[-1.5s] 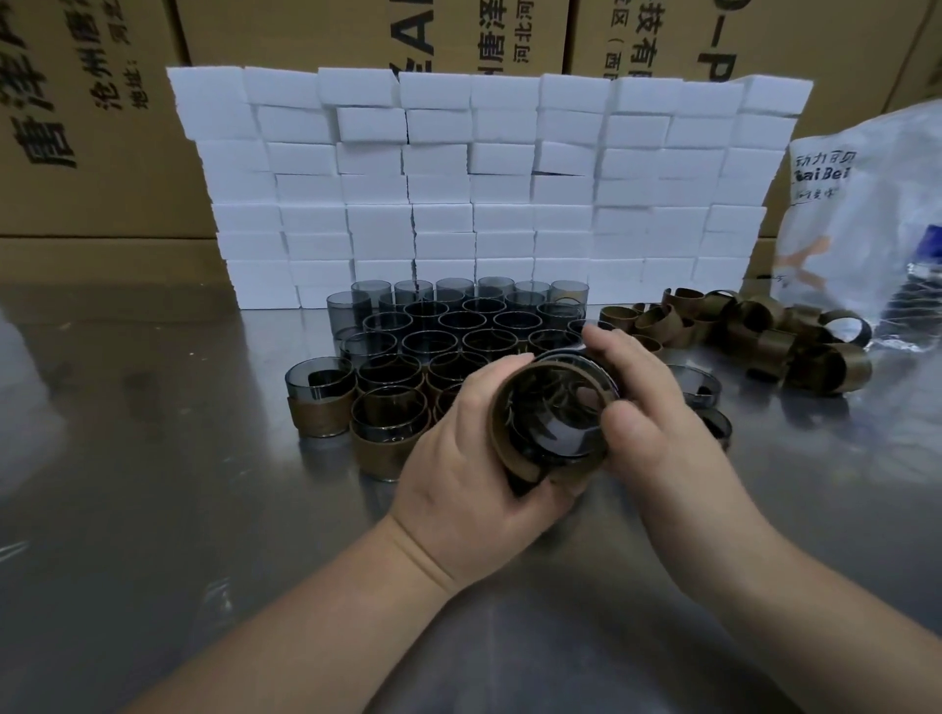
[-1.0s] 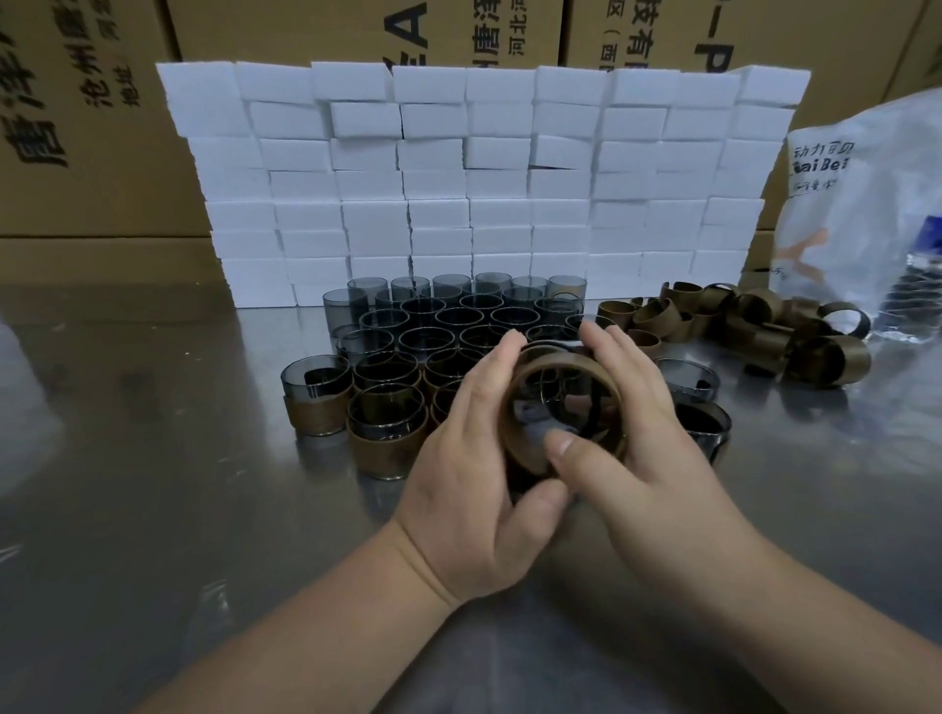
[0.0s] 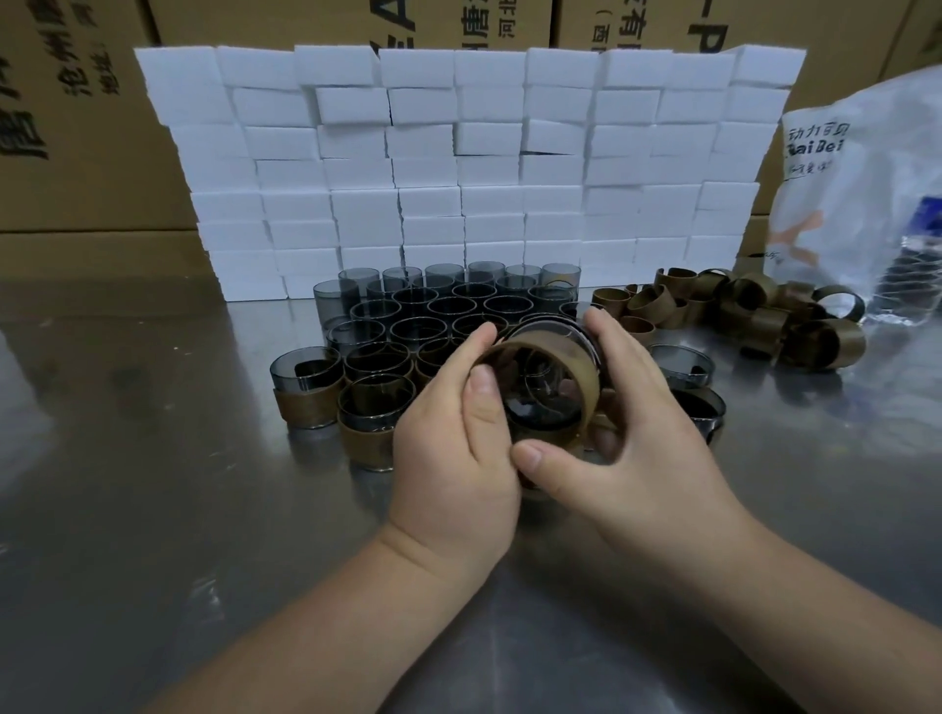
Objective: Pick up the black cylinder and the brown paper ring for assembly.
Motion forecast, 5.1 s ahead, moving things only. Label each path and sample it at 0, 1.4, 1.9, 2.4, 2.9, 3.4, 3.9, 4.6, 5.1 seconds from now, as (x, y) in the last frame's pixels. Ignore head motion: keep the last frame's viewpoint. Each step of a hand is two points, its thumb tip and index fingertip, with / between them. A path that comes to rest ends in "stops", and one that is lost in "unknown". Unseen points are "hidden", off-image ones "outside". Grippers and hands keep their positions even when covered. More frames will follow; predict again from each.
smoky black glass cylinder: (546, 374) (566, 369) (557, 361) (541, 357) (537, 363) (521, 402) (533, 418) (525, 438) (522, 449)
brown paper ring: (539, 387) (566, 369) (561, 359) (542, 357) (538, 360) (523, 373) (537, 428) (532, 447) (530, 452)
left hand: (486, 356)/(495, 318) (491, 346)/(540, 336) (492, 348)/(549, 338) (472, 361)/(524, 340) (472, 364)/(512, 344) (486, 361)/(545, 353) (528, 427)/(538, 374) (518, 418)/(496, 429) (513, 413)/(483, 443)
right hand: (517, 476)/(567, 283) (590, 430)/(603, 314) (606, 423)/(560, 307) (604, 389)/(540, 340) (588, 392)/(538, 345) (575, 439)/(528, 341) (579, 458)/(532, 333) (561, 459)/(516, 366) (561, 462)/(508, 382)

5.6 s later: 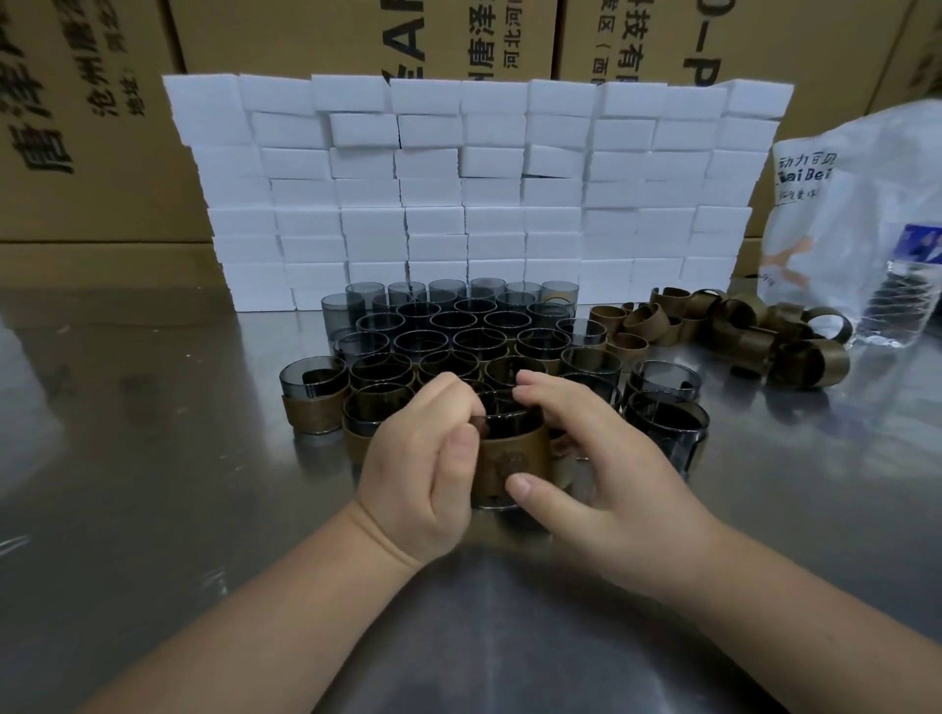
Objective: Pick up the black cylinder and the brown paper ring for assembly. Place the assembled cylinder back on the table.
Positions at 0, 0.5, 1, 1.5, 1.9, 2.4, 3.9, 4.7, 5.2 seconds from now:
smoky black glass cylinder: (508, 449) (494, 441) (560, 320) (661, 320) (624, 350) stops
brown paper ring: (508, 464) (494, 455) (548, 338) (652, 337) (624, 367) hidden hidden hidden hidden
smoky black glass cylinder: (380, 325) (380, 325) (380, 325) (380, 325) (380, 325) (380, 325) (378, 322) (385, 328) (387, 249)
brown paper ring: hidden hidden hidden hidden hidden hidden (627, 353) (585, 383) (584, 374)
left hand: (476, 392)/(480, 435) (447, 388)/(471, 396) (447, 385)/(439, 345) (445, 397)/(452, 394) (444, 406)/(453, 410) (443, 397)/(456, 420) (352, 319)/(373, 322) (385, 321)/(379, 342) (358, 223)/(368, 245)
right hand: (508, 486)/(494, 392) (477, 498)/(473, 374) (543, 389)/(579, 333) (662, 335)/(668, 336) (626, 355)/(637, 363) (686, 346)/(635, 331) (638, 394)/(663, 313) (614, 424)/(610, 338) (602, 422)/(615, 326)

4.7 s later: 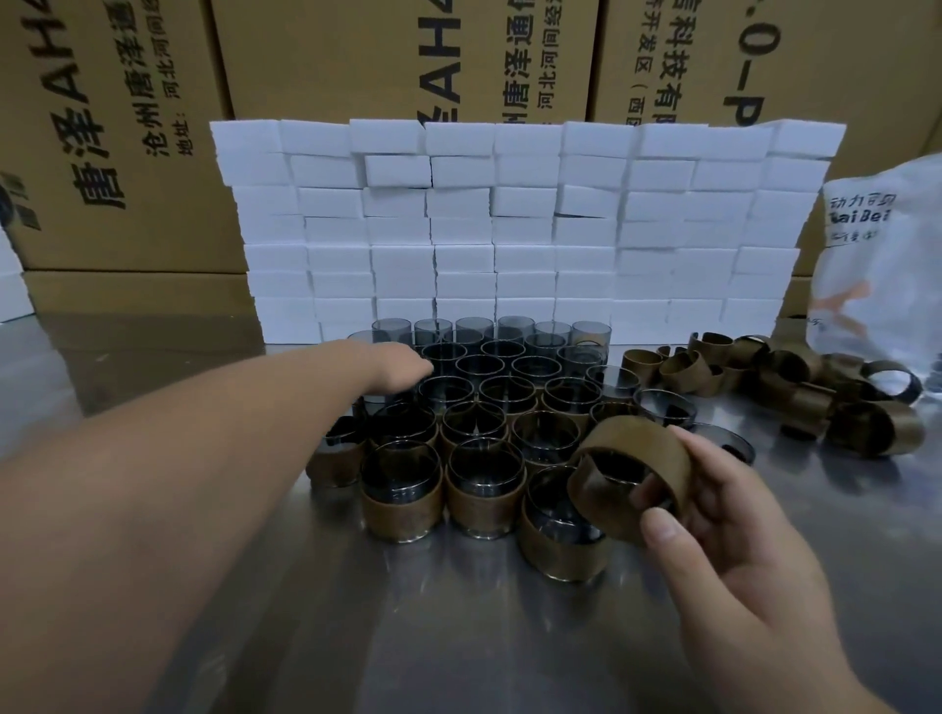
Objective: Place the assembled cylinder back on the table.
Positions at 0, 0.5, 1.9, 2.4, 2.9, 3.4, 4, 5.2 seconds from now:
smoky black glass cylinder: (409, 371) (414, 294) (554, 504) (568, 484) (556, 494) (563, 486) (574, 477) (561, 501)
brown paper ring: (630, 477) (629, 469) (638, 566) (602, 548) (566, 517) (561, 506) (578, 497) (573, 513)
left hand: (410, 364)/(402, 384) (386, 267)/(396, 289) (498, 455)/(526, 455) (573, 534)/(547, 429) (536, 510)/(535, 437) (531, 489)/(530, 414) (538, 481)/(543, 422) (568, 518)/(552, 424)
right hand: (668, 539)/(657, 420) (651, 527)/(667, 418) (620, 506)/(619, 459) (598, 505)/(596, 438) (555, 653)/(566, 429) (546, 564)/(585, 443) (592, 555)/(603, 439) (578, 571)/(598, 456)

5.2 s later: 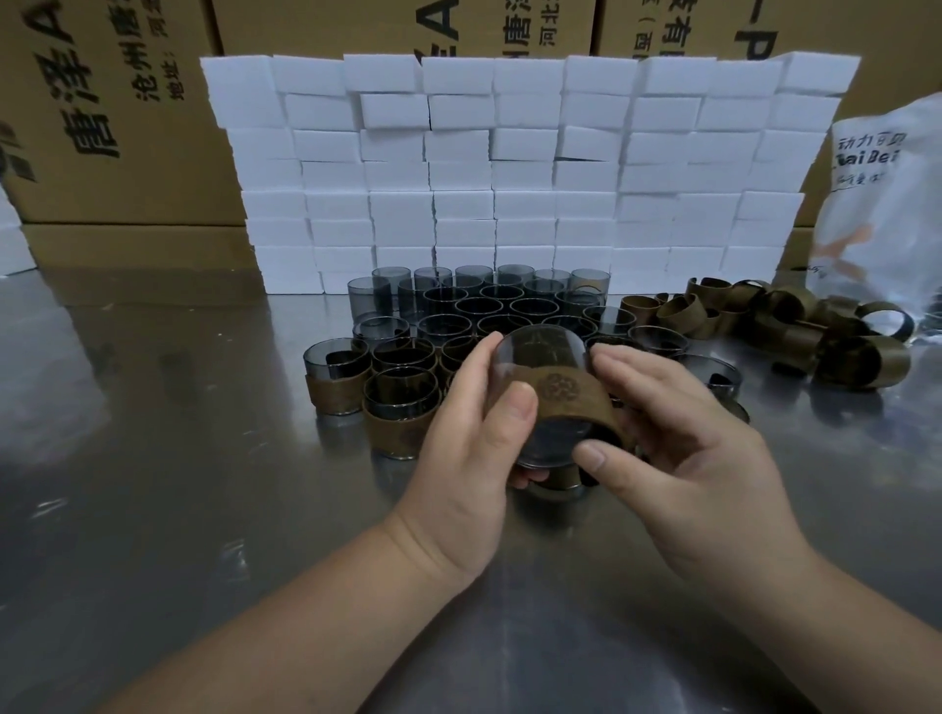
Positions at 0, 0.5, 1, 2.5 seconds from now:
smoky black glass cylinder: (549, 393) (531, 400) (539, 412) (540, 415)
brown paper ring: (559, 400) (534, 391) (542, 406) (543, 410)
left hand: (551, 382)/(543, 331) (485, 360)/(534, 350) (486, 376)/(525, 353) (493, 381)/(525, 365)
right hand: (563, 454)/(584, 349) (580, 445)/(585, 340) (580, 460)/(579, 343) (601, 480)/(568, 364)

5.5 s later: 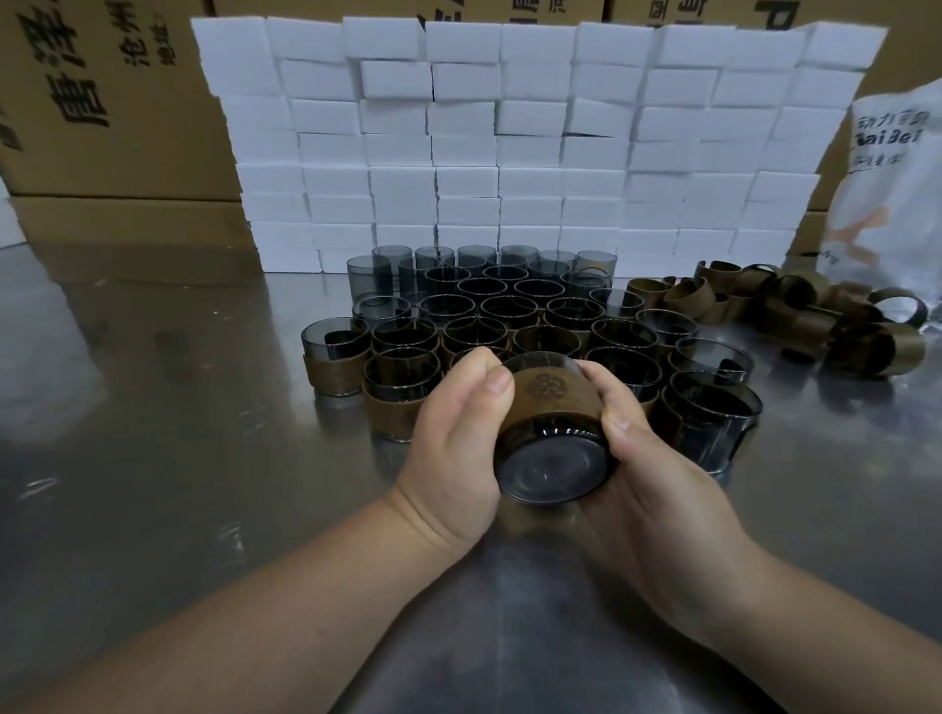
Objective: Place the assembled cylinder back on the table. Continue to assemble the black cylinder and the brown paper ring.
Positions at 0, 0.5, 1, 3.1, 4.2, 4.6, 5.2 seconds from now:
smoky black glass cylinder: (549, 428) (550, 429) (551, 396) (400, 287) stops
smoky black glass cylinder: (446, 277) (446, 277) (446, 277) hidden (486, 306) (491, 293) (487, 323)
brown paper ring: hidden hidden hidden hidden hidden (694, 190) (574, 416)
left hand: (512, 370)/(511, 413) (512, 369)/(511, 414) (516, 349)/(538, 371) unknown

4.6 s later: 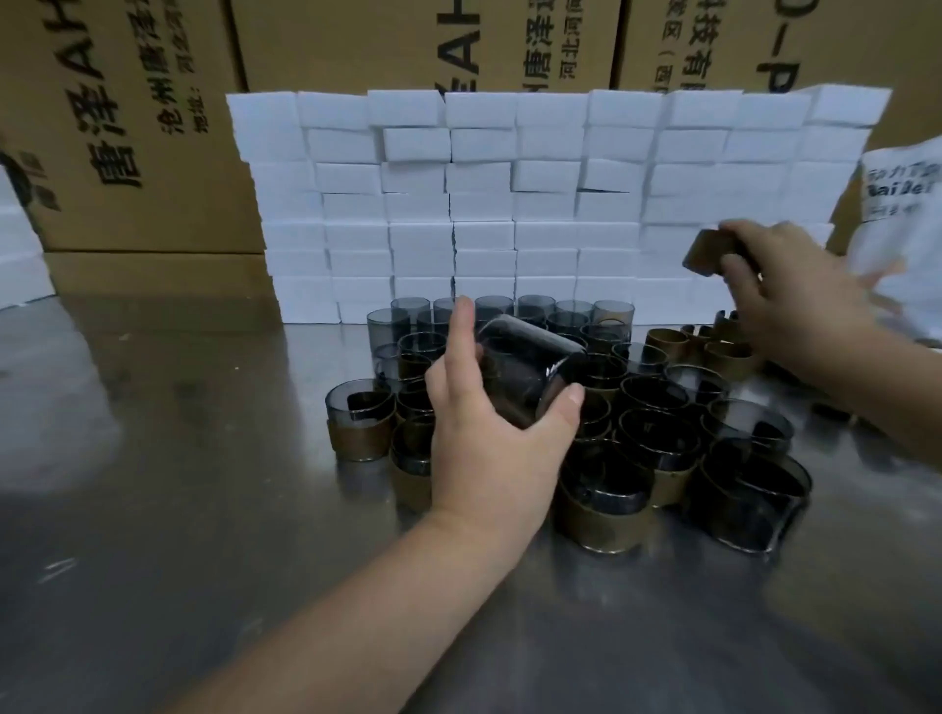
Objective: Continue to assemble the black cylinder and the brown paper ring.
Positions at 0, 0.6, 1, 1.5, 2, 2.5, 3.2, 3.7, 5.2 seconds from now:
smoky black glass cylinder: (525, 369) (524, 403) (549, 421) (593, 440) (579, 430) (578, 439) (578, 436) (586, 442) (600, 460)
brown paper ring: (718, 253) (627, 517) (646, 477) (656, 469) (602, 471) (582, 467) (580, 453) (589, 440) (609, 462)
left hand: (584, 386)/(489, 288) (509, 422)/(496, 346) (562, 437)/(521, 369) (716, 532)/(548, 359) (552, 469)/(535, 358) (531, 446)/(529, 370) (520, 433)/(522, 380) (536, 427)/(546, 379) (581, 438)/(550, 359)
right hand: (718, 257)/(718, 219) (646, 486)/(654, 431) (642, 430)/(640, 394) (683, 441)/(667, 392) (586, 472)/(645, 384) (568, 545)/(653, 379) (583, 514)/(627, 398) (592, 496)/(634, 412) (638, 524)/(602, 411)

